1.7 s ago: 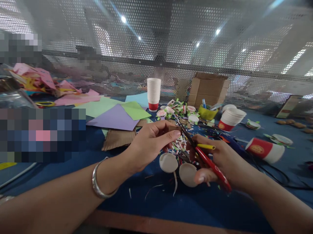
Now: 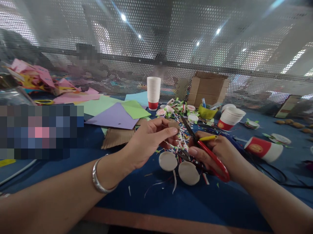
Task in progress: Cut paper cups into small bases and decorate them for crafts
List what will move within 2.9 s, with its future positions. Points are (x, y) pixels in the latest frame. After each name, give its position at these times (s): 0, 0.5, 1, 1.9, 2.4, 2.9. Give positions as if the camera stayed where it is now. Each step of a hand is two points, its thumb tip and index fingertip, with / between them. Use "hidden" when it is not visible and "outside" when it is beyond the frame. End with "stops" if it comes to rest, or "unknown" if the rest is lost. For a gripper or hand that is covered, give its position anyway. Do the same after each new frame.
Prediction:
red-handled scissors: (203, 148) (202, 151) (206, 153) (206, 154) (207, 152) (203, 151)
small brown cardboard piece: (174, 126) (174, 126) (175, 127) (180, 134) (178, 132) (176, 129)
yellow pen: (208, 138) (208, 143) (211, 144) (212, 144) (213, 144) (209, 141)
left hand: (180, 129)/(175, 132) (180, 128)/(176, 132) (181, 129)/(177, 132) (188, 139)/(182, 142) (185, 135)/(182, 139) (183, 133)/(178, 140)
right hand: (185, 153)/(195, 152) (196, 181)/(195, 157) (202, 183)/(193, 155) (186, 157)/(200, 158) (187, 150)/(198, 155) (186, 164)/(198, 154)

